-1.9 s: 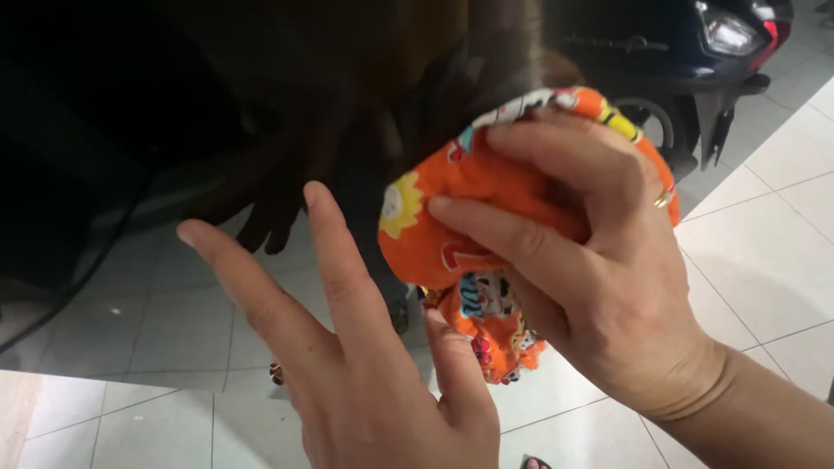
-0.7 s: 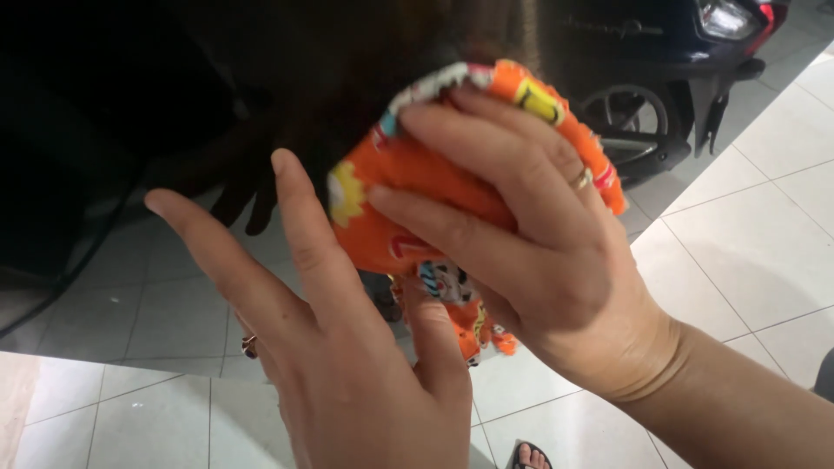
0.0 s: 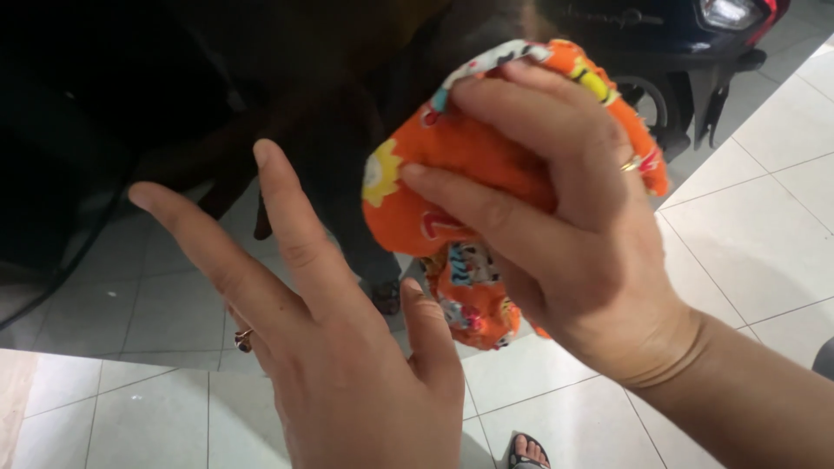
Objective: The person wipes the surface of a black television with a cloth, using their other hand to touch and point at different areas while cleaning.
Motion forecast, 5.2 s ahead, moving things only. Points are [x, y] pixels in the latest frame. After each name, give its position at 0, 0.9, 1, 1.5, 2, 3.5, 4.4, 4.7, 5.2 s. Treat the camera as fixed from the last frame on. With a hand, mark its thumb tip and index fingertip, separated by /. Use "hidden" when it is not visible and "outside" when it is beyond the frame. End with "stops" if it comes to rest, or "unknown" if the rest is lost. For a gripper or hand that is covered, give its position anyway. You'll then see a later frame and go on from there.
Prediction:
orange patterned cloth: [493, 182] [518, 181] [504, 171] [550, 189] [512, 156] [434, 193] [392, 206] [420, 237] [401, 193]
left hand: [405, 283]/[257, 151] [416, 263]/[255, 157] [431, 248]/[289, 136] [434, 261]/[339, 107] [426, 261]/[338, 111] [374, 285]/[232, 155] [367, 298]/[266, 164] [354, 293]/[243, 184] [356, 302]/[246, 195]
right hand: [462, 226]/[420, 170] [502, 209]/[450, 163] [474, 214]/[433, 153] [514, 209]/[494, 167] [430, 217]/[406, 155] [399, 255]/[344, 206] [341, 281]/[313, 246] [400, 305]/[340, 256] [362, 231]/[291, 209]

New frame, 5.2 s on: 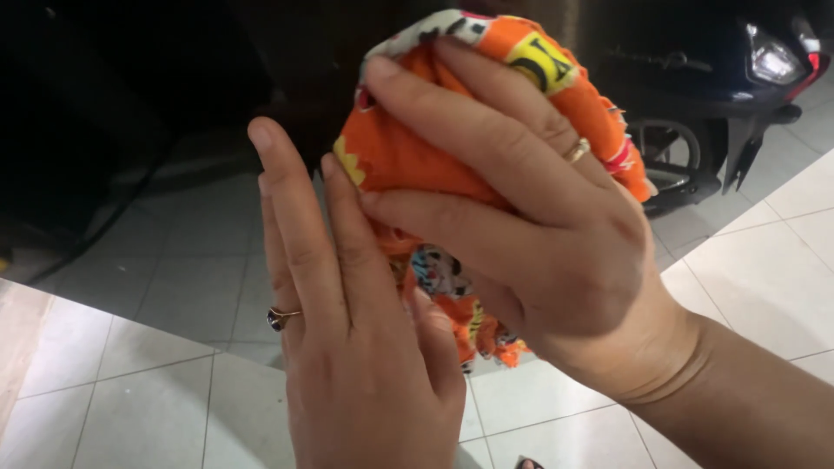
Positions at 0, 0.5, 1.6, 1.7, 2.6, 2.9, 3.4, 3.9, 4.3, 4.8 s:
orange patterned cloth: [472, 182] [496, 225] [470, 212] [457, 212] [419, 203] [415, 238] [431, 228] [430, 248] [444, 239] [433, 193]
left hand: [401, 286]/[319, 169] [387, 275]/[292, 163] [350, 301]/[265, 177] [354, 298]/[269, 175] [329, 271]/[234, 157] [332, 279]/[251, 160] [335, 284]/[237, 164] [331, 286]/[237, 168] [334, 289]/[225, 172] [330, 293]/[222, 171]
right hand: [426, 216]/[369, 185] [484, 278]/[424, 236] [477, 278]/[389, 225] [432, 274]/[375, 231] [373, 276]/[337, 241] [393, 298]/[352, 272] [392, 261]/[366, 219] [404, 228]/[409, 197] [464, 243]/[430, 189] [428, 212]/[384, 135]

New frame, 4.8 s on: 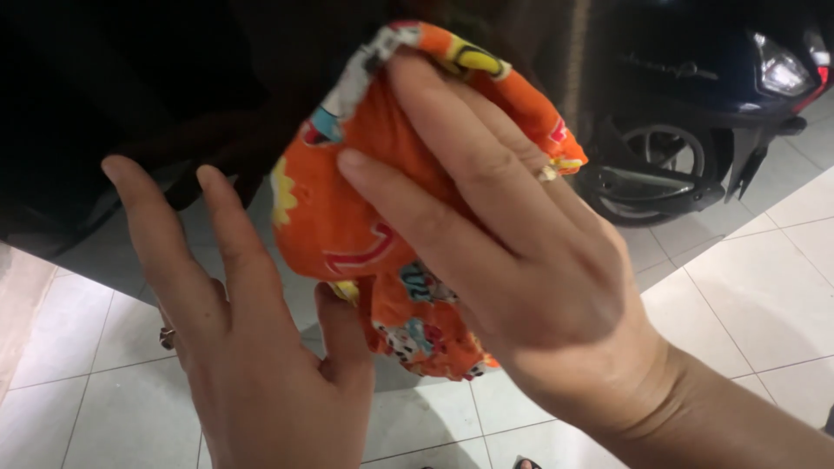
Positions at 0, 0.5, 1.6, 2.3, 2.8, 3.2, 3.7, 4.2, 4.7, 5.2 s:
orange patterned cloth: [414, 202] [438, 234] [497, 244] [490, 228] [563, 230] [559, 230] [578, 257] [595, 219] [646, 229] [640, 244]
left hand: [321, 298]/[208, 178] [312, 293]/[207, 179] [306, 294]/[179, 182] [433, 286]/[370, 164] [432, 296]/[362, 175] [445, 297]/[363, 181] [497, 293]/[472, 168] [497, 297]/[467, 168] [542, 271]/[558, 133] [557, 287]/[569, 139]
right hand: [411, 221]/[364, 144] [404, 268]/[370, 206] [480, 289]/[434, 224] [447, 262]/[413, 203] [536, 261]/[516, 191] [566, 215]/[537, 167] [552, 282]/[530, 232] [603, 210]/[609, 158] [684, 229]/[680, 154] [632, 248]/[633, 183]

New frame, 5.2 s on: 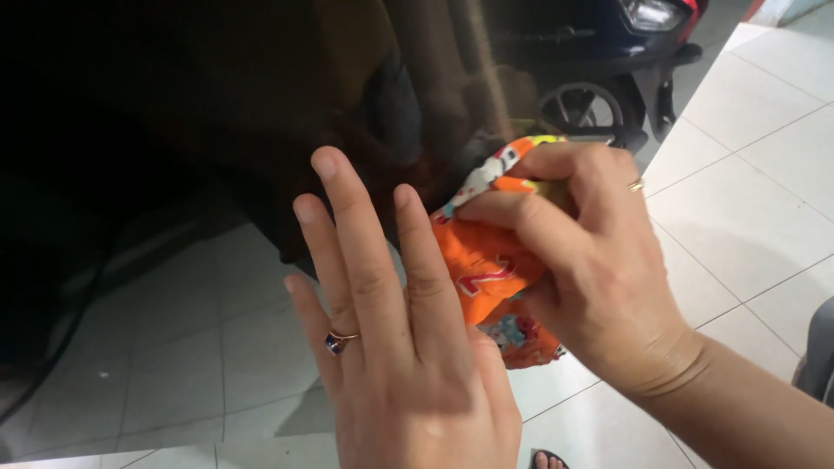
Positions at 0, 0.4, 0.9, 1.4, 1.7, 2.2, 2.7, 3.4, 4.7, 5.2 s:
orange patterned cloth: [502, 254] [516, 256] [540, 262] [548, 268] [565, 240] [574, 257] [544, 258] [566, 222] [531, 286] [584, 247]
left hand: [437, 317]/[390, 191] [440, 278]/[430, 157] [457, 252]/[461, 157] [459, 253]/[475, 158] [447, 260]/[484, 160] [446, 265]/[482, 173] [433, 277]/[469, 182] [424, 273]/[469, 183] [410, 278]/[461, 191] [402, 273]/[458, 198]
right hand: [503, 256]/[473, 206] [501, 253]/[478, 209] [559, 259]/[540, 207] [550, 267]/[554, 215] [574, 225]/[587, 175] [605, 244]/[592, 203] [549, 251]/[546, 210] [582, 203]/[586, 174] [523, 275]/[527, 243] [599, 218]/[611, 189]

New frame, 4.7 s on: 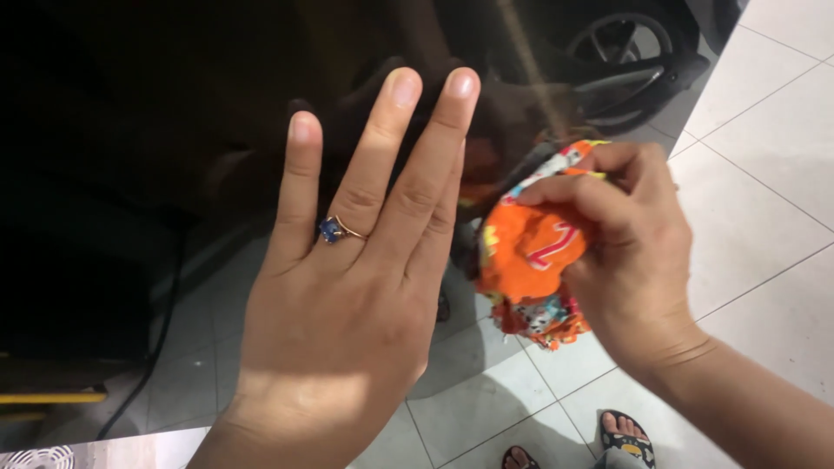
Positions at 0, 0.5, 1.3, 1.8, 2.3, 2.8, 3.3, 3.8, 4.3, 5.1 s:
orange patterned cloth: [541, 244] [595, 193] [543, 169] [484, 221] [457, 179] [495, 216] [436, 218] [496, 202] [438, 240] [480, 217]
left hand: [396, 242]/[439, 140] [388, 237]/[438, 149] [347, 267]/[376, 173] [353, 264]/[354, 172] [352, 275]/[354, 170] [352, 277]/[352, 171] [367, 276]/[343, 176] [334, 281]/[338, 191] [361, 277]/[347, 187] [329, 286]/[343, 188]
right hand: [532, 233]/[531, 196] [611, 158]/[620, 122] [533, 131]/[546, 77] [501, 219]/[454, 163] [476, 148]/[439, 118] [488, 204]/[480, 142] [461, 205]/[380, 156] [542, 199]/[474, 133] [449, 243]/[382, 186] [514, 196]/[453, 138]

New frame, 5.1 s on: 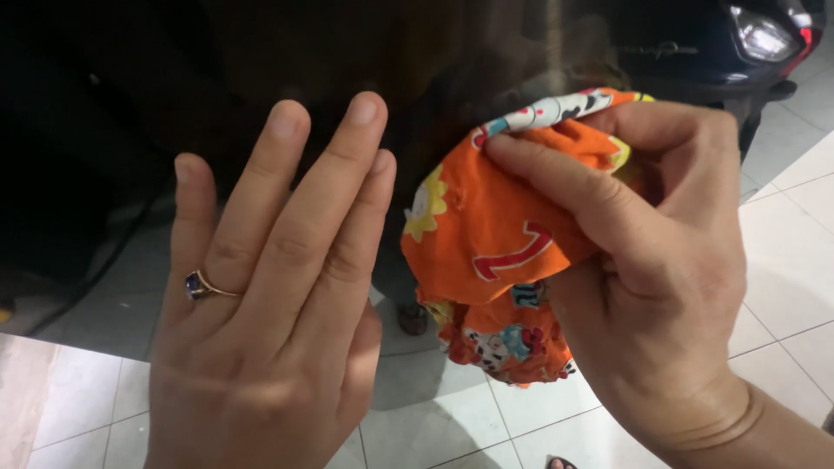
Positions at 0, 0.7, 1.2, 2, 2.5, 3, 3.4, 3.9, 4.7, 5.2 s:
orange patterned cloth: [511, 234] [470, 244] [524, 233] [576, 229] [535, 225] [596, 229] [588, 186] [605, 233] [594, 218] [653, 176]
left hand: [340, 262]/[385, 167] [364, 254]/[395, 172] [336, 255]/[392, 177] [340, 263]/[388, 185] [350, 265]/[393, 182] [418, 273]/[461, 177] [454, 252]/[499, 148] [461, 251]/[489, 163] [458, 279]/[488, 177] [458, 276]/[488, 191]
right hand: [548, 223]/[511, 149] [520, 254]/[434, 170] [539, 205]/[528, 152] [585, 212]/[574, 164] [532, 208]/[513, 158] [629, 197]/[605, 168] [652, 196]/[606, 135] [653, 220]/[621, 152] [627, 184]/[595, 136] [687, 132]/[715, 85]

